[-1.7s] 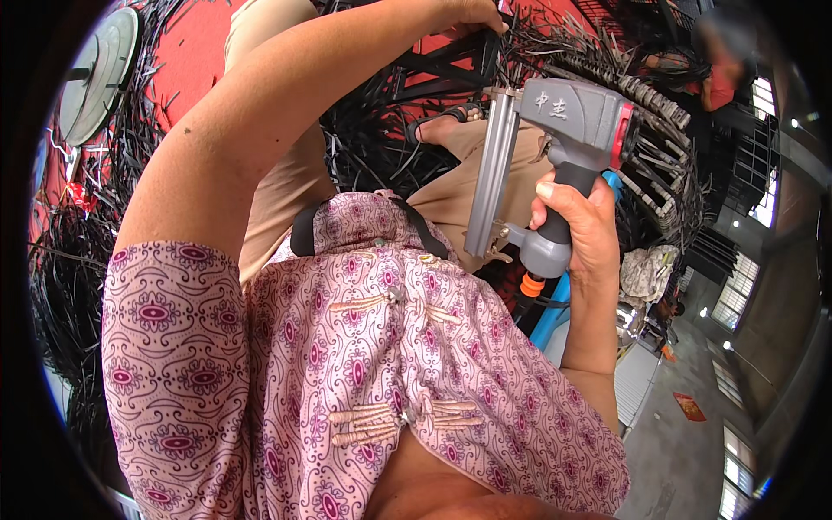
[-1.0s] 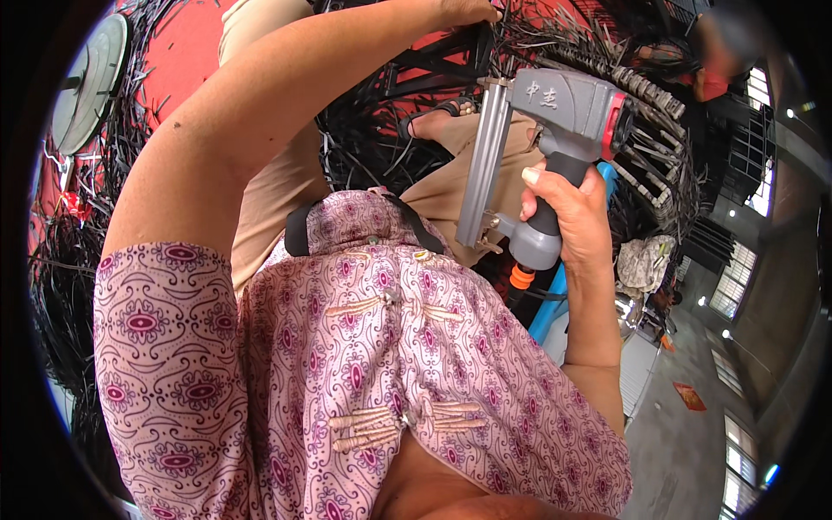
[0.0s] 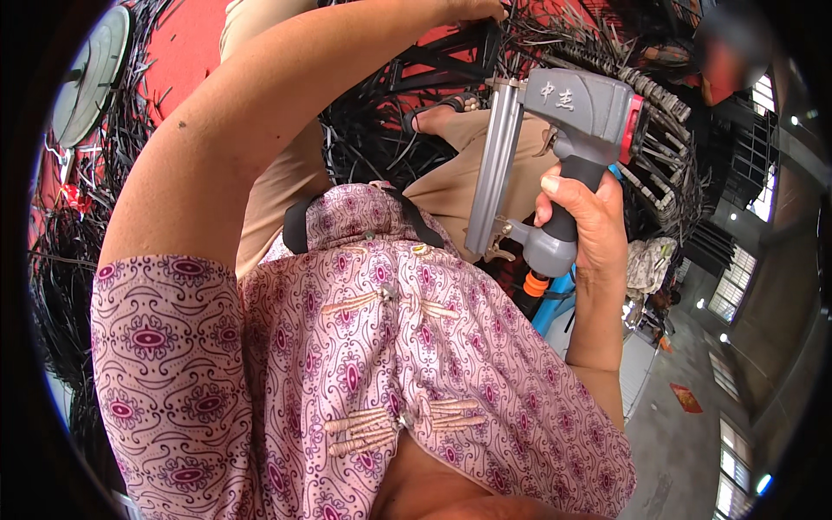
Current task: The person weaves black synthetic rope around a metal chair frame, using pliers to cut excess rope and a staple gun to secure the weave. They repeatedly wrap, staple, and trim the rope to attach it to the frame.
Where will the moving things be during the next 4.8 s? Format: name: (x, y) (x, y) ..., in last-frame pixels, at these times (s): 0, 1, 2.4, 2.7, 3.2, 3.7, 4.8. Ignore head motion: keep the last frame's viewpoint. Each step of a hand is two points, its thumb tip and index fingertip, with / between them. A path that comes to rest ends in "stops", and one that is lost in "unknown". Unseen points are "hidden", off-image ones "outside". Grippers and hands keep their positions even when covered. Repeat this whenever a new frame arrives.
gray pneumatic staple gun: (580, 146) (572, 147) (633, 270) (627, 244) (635, 235) (623, 235) (623, 235)
black woven metal chair frame: (442, 57) (445, 61) (503, 21) (543, 18) outside (503, 11) (471, 2)
left hand: (502, 24)/(479, 32) (497, 23)/(474, 33) (557, 57)/(519, 47) (539, 55)/(506, 64) (463, 60)/(484, 32) (461, 75)/(499, 27) (465, 72)/(491, 30)
right hand: (548, 179)/(550, 175) (541, 166)/(541, 139) (624, 252)/(637, 250) (615, 223)/(625, 231) (612, 197)/(614, 212) (599, 269)/(601, 271) (621, 276)/(633, 281)

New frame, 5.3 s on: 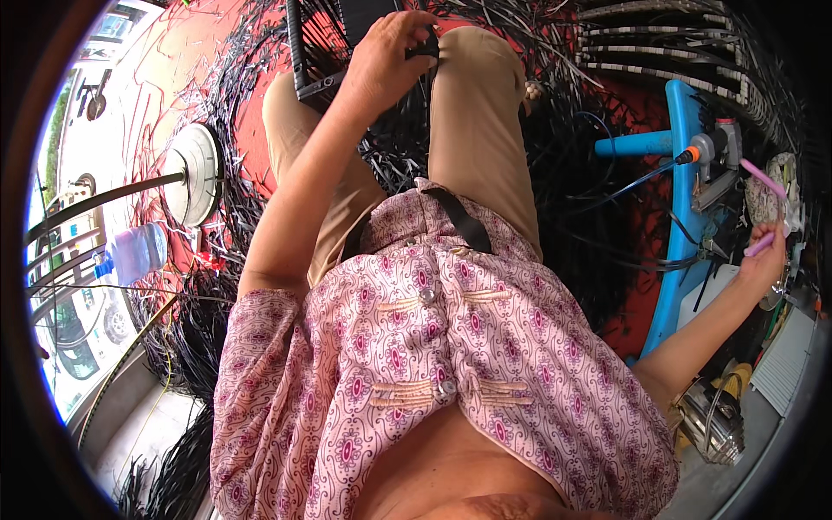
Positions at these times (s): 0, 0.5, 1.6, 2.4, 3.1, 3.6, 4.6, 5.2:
pink-handled cutting pliers: (777, 208) (514, 97) (442, 81) (433, 82) (445, 86) (443, 87) (421, 98) (418, 100)
left hand: (433, 57)/(436, 18) (474, 97)/(486, 88) (394, 73)/(382, 53) (393, 72)/(387, 55) (405, 62)/(405, 43) (412, 61)/(410, 39) (386, 68)/(377, 43) (377, 69)/(370, 47)
right hand: (777, 223)/(773, 210) (506, 146)/(484, 96) (473, 85)/(412, 107) (466, 82)/(402, 115) (474, 98)/(414, 108) (464, 102)/(412, 111) (395, 122)/(413, 137) (393, 133)/(430, 111)

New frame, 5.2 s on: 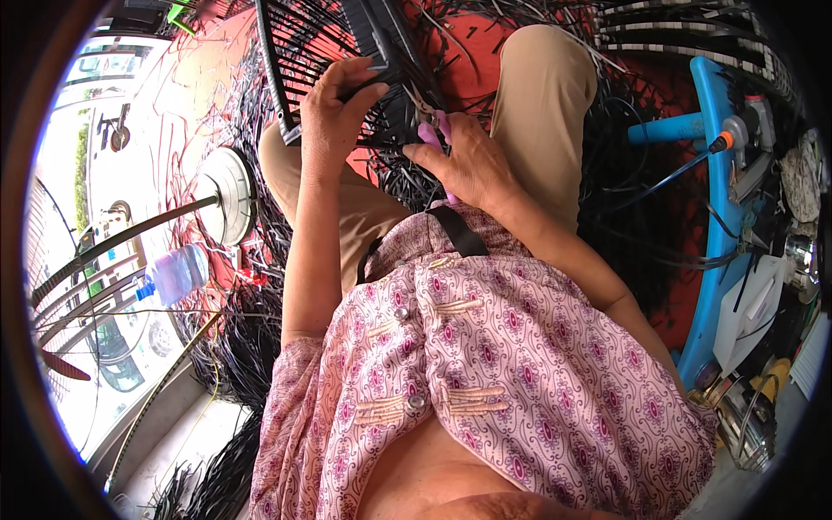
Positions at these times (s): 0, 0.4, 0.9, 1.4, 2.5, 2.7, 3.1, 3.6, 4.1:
pink-handled cutting pliers: (428, 114) (423, 105) (425, 101) (418, 93) (414, 98) (414, 97) (412, 95) (412, 98) (411, 103)
black woven metal chair frame: (343, 39) (339, 41) (332, 44) (325, 50) (308, 58) (307, 61) (311, 53) stops
left hand: (381, 88)/(369, 66) (378, 90)/(366, 66) (378, 90)/(364, 67) (369, 90)/(363, 66) (376, 99)/(360, 55) (378, 97)/(362, 55) (379, 93)/(374, 41) (381, 99)/(384, 49) (380, 104)/(385, 58)
right hand: (408, 152)/(445, 121) (412, 138)/(423, 132) (412, 145)/(434, 113) (417, 122)/(436, 77) (405, 139)/(418, 91) (403, 134)/(420, 82) (401, 132)/(419, 80) (397, 133)/(415, 79) (402, 133)/(413, 85)

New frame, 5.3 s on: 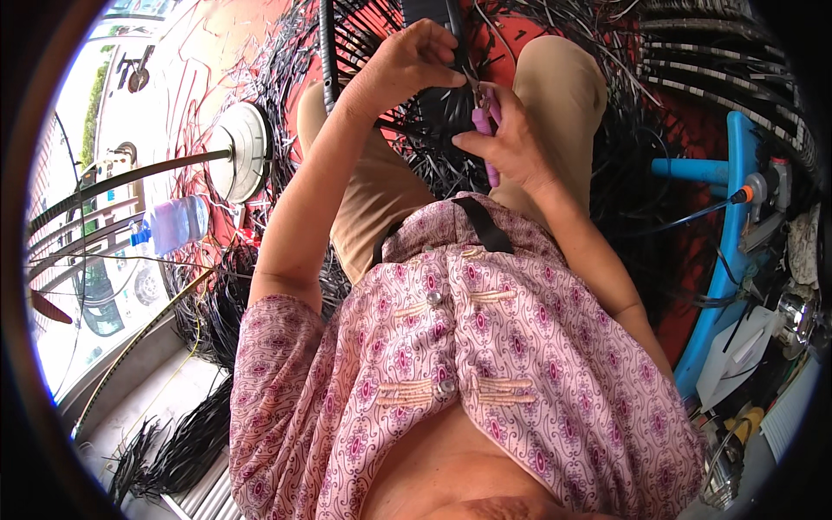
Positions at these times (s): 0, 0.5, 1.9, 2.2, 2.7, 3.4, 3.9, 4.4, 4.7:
pink-handled cutting pliers: (481, 99) (497, 134) (577, 115) (563, 116) (548, 118) (548, 113) (519, 76) stops
black woven metal chair frame: (393, 19) (395, 21) (400, 22) (400, 24) (401, 19) (406, 20) (415, 17) (419, 14) (425, 15)
left hand: (453, 81)/(453, 48) (462, 73)/(457, 50) (473, 84)/(467, 54) (475, 84)/(469, 56) (476, 84)/(471, 56) (470, 83)/(463, 51) (474, 82)/(471, 54) (471, 85)/(466, 54) (459, 74)/(463, 60)
right hand: (459, 137)/(477, 93) (469, 180)/(481, 134) (545, 152)/(562, 107) (533, 153)/(549, 109) (521, 156)/(536, 115) (524, 152)/(531, 108) (511, 110)/(488, 71) (510, 108)/(488, 66) (507, 115)/(487, 69)

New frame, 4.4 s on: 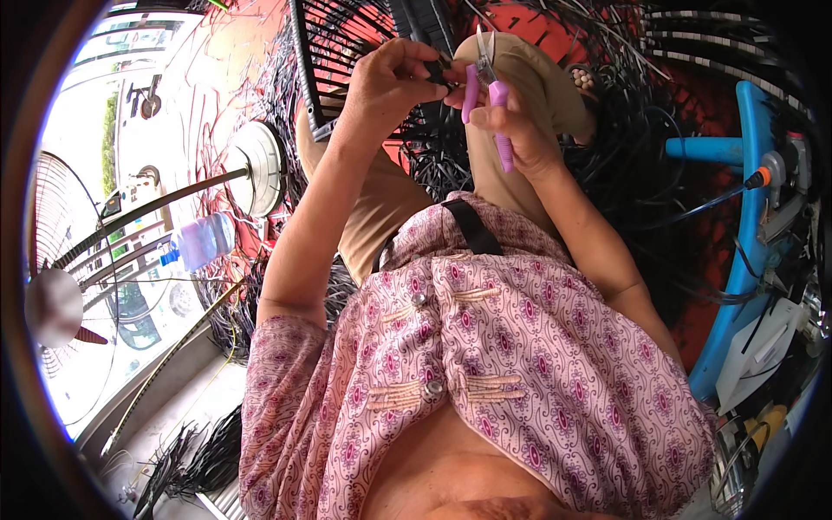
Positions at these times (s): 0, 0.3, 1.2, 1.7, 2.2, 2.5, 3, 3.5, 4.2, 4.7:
pink-handled cutting pliers: (486, 74) (484, 80) (483, 87) (508, 73) (503, 66) (487, 61) (482, 63) (503, 24) (477, 41) (483, 42)
black woven metal chair frame: (372, 31) (379, 30) (388, 31) (383, 50) (364, 72) (353, 78) (344, 83) (359, 73) (356, 48) (358, 46)
black synthetic rope strand: (439, 71) (439, 68) (443, 68) hidden hidden hidden hidden hidden (423, 50) (424, 43)
left hand: (439, 92)/(431, 61) (424, 84)/(429, 67) (423, 86)/(411, 81) (404, 17)/(392, 14) outside outside outside (391, 55)/(384, 38) (432, 86)/(415, 73) (433, 77)/(419, 78)
right hand: (473, 113)/(455, 69) (473, 121)/(454, 72) (472, 131)/(453, 76) (486, 116)/(477, 65) (505, 102)/(505, 56) (501, 88)/(494, 52) (494, 81)/(492, 49) (470, 64)/(467, 33) (448, 79)/(447, 55) (448, 74)/(448, 54)

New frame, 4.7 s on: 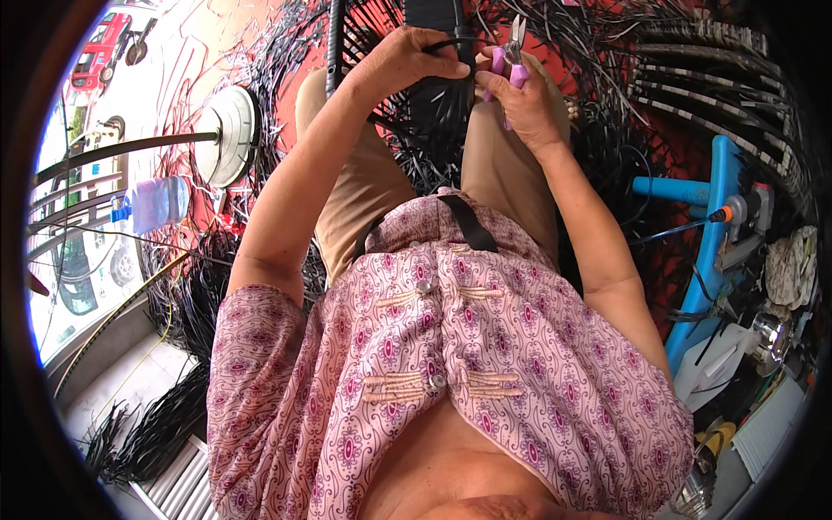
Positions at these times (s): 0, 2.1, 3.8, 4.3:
pink-handled cutting pliers: (512, 56) hidden (737, 277) (737, 277)
black woven metal chair frame: (403, 23) (390, 6) hidden (405, 70)
black synthetic rope strand: (464, 40) hidden (445, 121) (457, 97)

